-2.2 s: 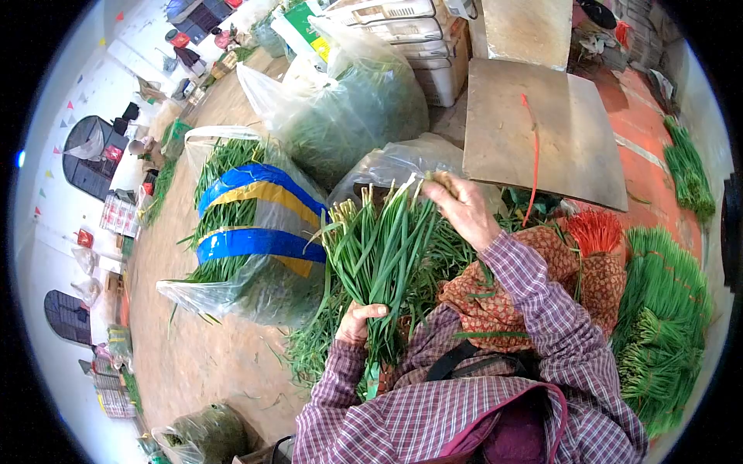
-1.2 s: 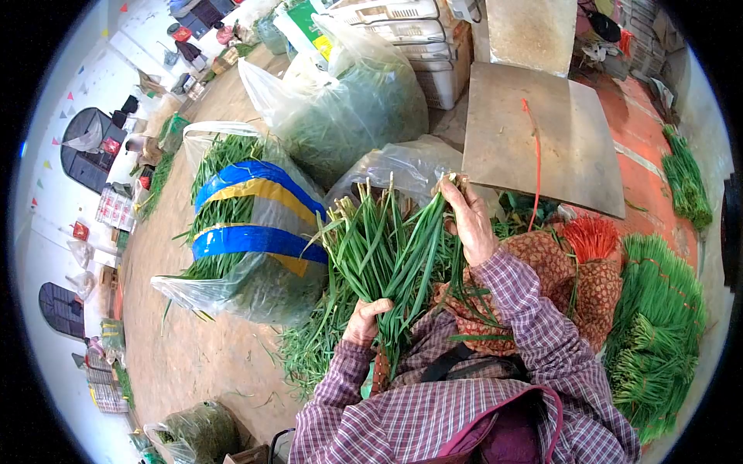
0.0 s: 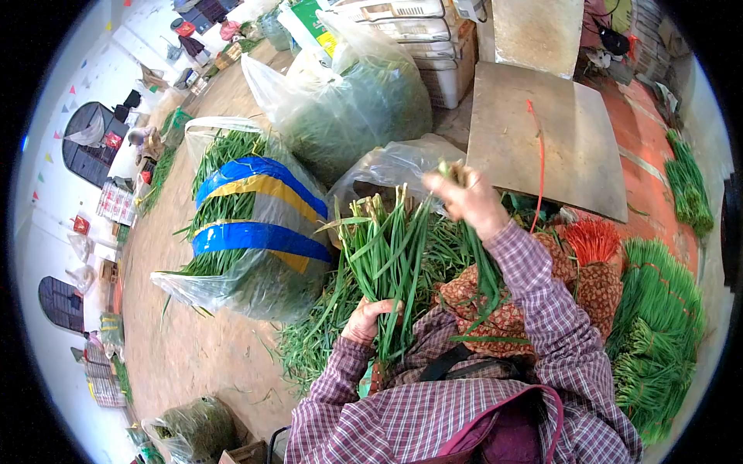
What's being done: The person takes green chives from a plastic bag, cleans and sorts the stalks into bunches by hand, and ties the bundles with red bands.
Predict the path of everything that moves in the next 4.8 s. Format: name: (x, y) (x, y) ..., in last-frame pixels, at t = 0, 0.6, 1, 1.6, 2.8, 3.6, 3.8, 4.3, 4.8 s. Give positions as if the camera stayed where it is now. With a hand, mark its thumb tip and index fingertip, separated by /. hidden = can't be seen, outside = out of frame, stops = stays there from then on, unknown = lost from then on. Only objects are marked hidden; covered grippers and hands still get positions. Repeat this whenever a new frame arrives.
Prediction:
loose bunch of green chives: (383, 261) (381, 266) (384, 268) (383, 267) (370, 258) (359, 261) (361, 262) (351, 261) (348, 256)
aligned bunch of green chives: (478, 249) (513, 200) (512, 205) (446, 258) (437, 271) (470, 247) (464, 256) (473, 243) (470, 231)
left hand: (394, 308)/(399, 293) (394, 307)/(395, 289) (390, 307)/(391, 290) (399, 306)/(397, 280) (398, 288)/(391, 264) (383, 288)/(380, 276) (386, 290)/(381, 277) (376, 289)/(377, 281) (377, 277)/(380, 270)
right hand: (428, 176)/(437, 189) (417, 209)/(421, 192) (421, 189)/(434, 184) (401, 207)/(401, 202) (376, 225)/(386, 222) (432, 178)/(435, 182) (410, 204)/(409, 204) (428, 186)/(431, 178) (471, 155)/(466, 161)

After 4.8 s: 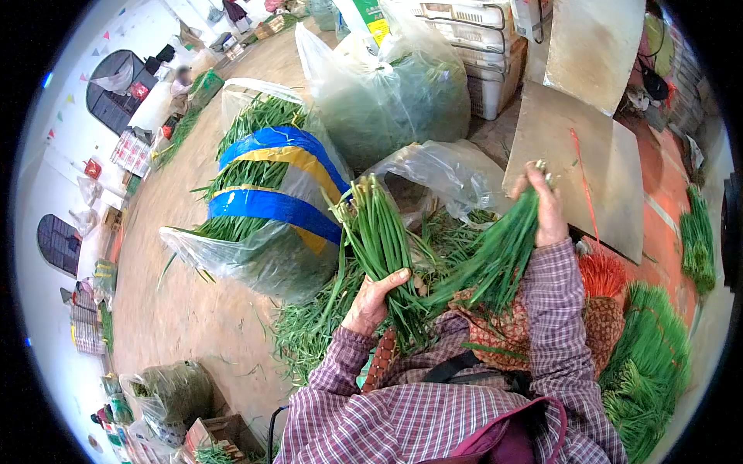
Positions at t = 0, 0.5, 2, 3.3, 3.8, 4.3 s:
loose bunch of green chives: (381, 246) (398, 250) (387, 248) (384, 250) (360, 260) (380, 252)
aligned bunch of green chives: (506, 244) (472, 257) (461, 248) (472, 275) (511, 241) (460, 247)
left hand: (408, 272)/(410, 265) (410, 274)/(419, 265) (401, 265)/(411, 257) (402, 266)/(405, 262) (374, 271)/(385, 269) (394, 264)/(401, 254)
right hand: (522, 170)/(515, 175) (428, 207)/(438, 198) (468, 195)/(464, 199) (430, 227)/(444, 220) (486, 181)/(494, 172) (459, 200)/(459, 202)

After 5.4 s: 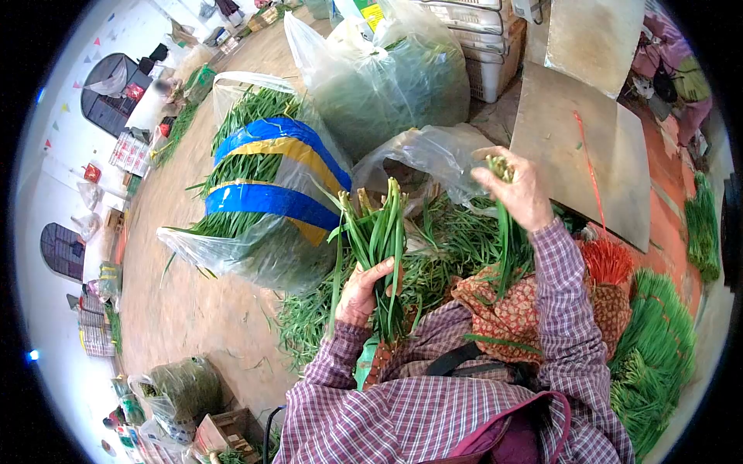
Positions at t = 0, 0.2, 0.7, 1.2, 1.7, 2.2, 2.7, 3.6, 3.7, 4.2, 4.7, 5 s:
loose bunch of green chives: (376, 246) (388, 242) (369, 241) (398, 240) (374, 238) (392, 239) (383, 245) (355, 234) (349, 232) (396, 216) (387, 231) (399, 234)
aligned bunch of green chives: (511, 232) (473, 249) (531, 222) (467, 249) (543, 189) (505, 213) (506, 218) (479, 225) (489, 225) (503, 222) (486, 242) (469, 254)
left hand: (391, 258)/(397, 261) (408, 257)/(409, 249) (379, 245)/(389, 244) (425, 254)/(423, 248) (391, 245)/(394, 248) (419, 249)/(414, 252) (404, 259)/(401, 255) (374, 236)/(380, 233) (367, 229)/(373, 229) (434, 227)/(431, 221) (419, 247)/(415, 246) (421, 246)/(431, 241)
right hand: (473, 174)/(478, 175) (431, 199)/(438, 190) (507, 151)/(512, 148) (429, 183)/(438, 183) (554, 130)/(549, 129) (420, 210)/(422, 183) (475, 153)/(485, 150) (485, 158)/(481, 159) (480, 164)/(477, 160) (437, 214)/(427, 186) (459, 186)/(461, 172) (426, 209)/(435, 201)

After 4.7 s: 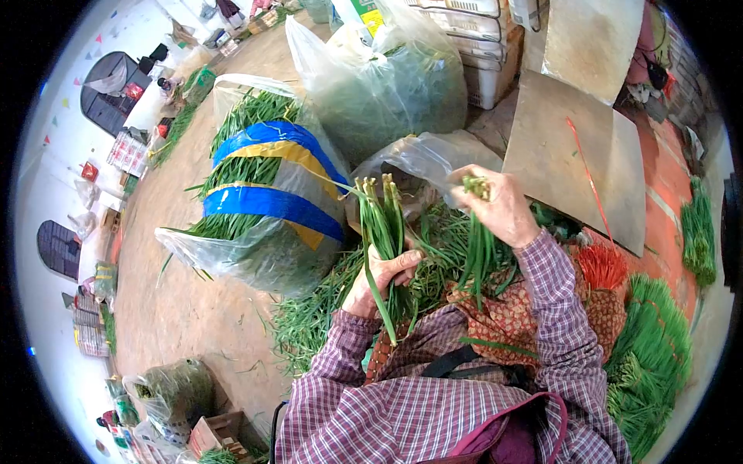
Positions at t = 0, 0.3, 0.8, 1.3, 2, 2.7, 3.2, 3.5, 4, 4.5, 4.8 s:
loose bunch of green chives: (385, 234) (397, 237) (391, 237) (387, 241) (389, 242) (389, 248) (396, 248) (393, 250) (407, 254) (397, 245) (394, 240)
aligned bunch of green chives: (482, 246) (465, 258) (474, 258) (477, 256) (492, 233) (488, 256) (463, 260) (476, 256) (461, 265) (453, 264) (484, 247)
left hand: (416, 250)/(412, 250) (419, 250)/(428, 245) (409, 242)/(412, 240) (407, 250)/(405, 251) (410, 248)/(407, 251) (409, 259)/(407, 265) (408, 251)/(413, 262) (403, 252)/(405, 269) (431, 260)/(433, 263) (416, 251)/(422, 241) (412, 240)/(413, 243)
right hand: (456, 192)/(458, 178) (424, 214)/(433, 206) (436, 213)/(445, 203) (439, 203)/(442, 182) (434, 211)/(439, 198) (431, 219)/(431, 205) (437, 213)/(435, 195) (448, 199)/(453, 200) (427, 226)/(427, 213) (441, 215)/(441, 215) (471, 184)/(472, 181)

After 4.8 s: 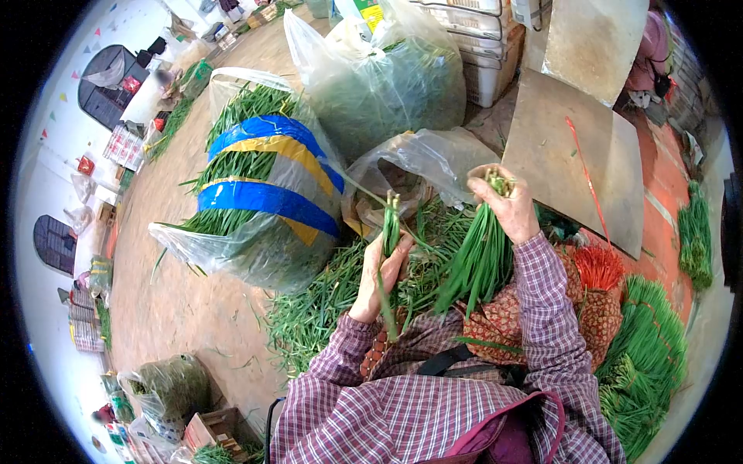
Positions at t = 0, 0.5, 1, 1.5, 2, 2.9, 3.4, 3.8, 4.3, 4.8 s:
loose bunch of green chives: (390, 238) (404, 230) (400, 215) (377, 212) hidden hidden hidden hidden hidden hidden
aligned bunch of green chives: (482, 246) (474, 248) (453, 264) (468, 248) (461, 217) (464, 241) (438, 233) (437, 236) stops
left hand: (408, 238)/(409, 241) (400, 244)/(392, 236) (396, 228)/(386, 221) (380, 224)/(369, 221) (410, 243)/(404, 224) (486, 274)/(473, 216) (460, 252)/(455, 230) stops
right hand: (470, 182)/(471, 179) (446, 184)/(456, 186) (407, 217)/(436, 212) (434, 189)/(447, 169) (473, 145)/(471, 143) (451, 160)/(455, 157) (518, 130)/(509, 118) (450, 228)/(452, 215) (452, 220)/(457, 215) (448, 228)/(453, 215)

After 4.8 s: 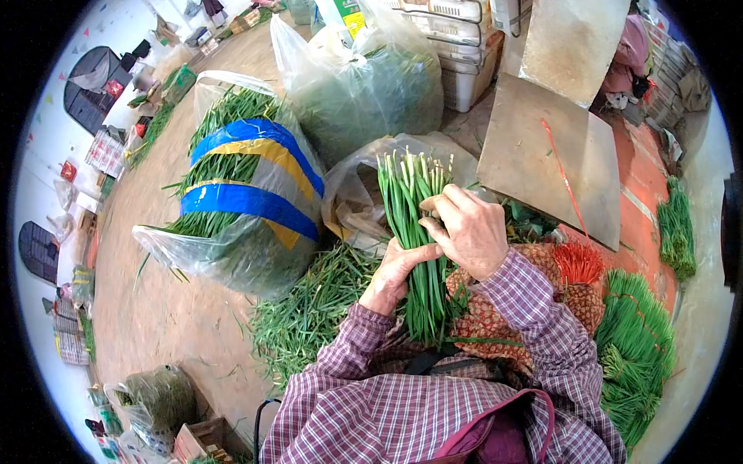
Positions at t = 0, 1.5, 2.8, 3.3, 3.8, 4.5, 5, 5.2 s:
aligned bunch of green chives: (419, 235) (388, 238) (393, 249) (391, 242) (393, 243) (497, 224) (494, 249) (497, 262)
left hand: (439, 248)/(434, 229) (396, 267)/(402, 238) (400, 266)/(404, 252) (395, 258)/(402, 251) (400, 261)/(403, 245) (476, 280)/(468, 223) (463, 194)/(452, 180) (438, 190)/(440, 186)
right hand: (429, 223)/(433, 210) (488, 159)/(495, 153) (460, 189)/(461, 179) (444, 211)/(442, 209) (496, 155)/(487, 162) (487, 189)/(468, 192) (469, 240)/(464, 214) (478, 257)/(467, 246)

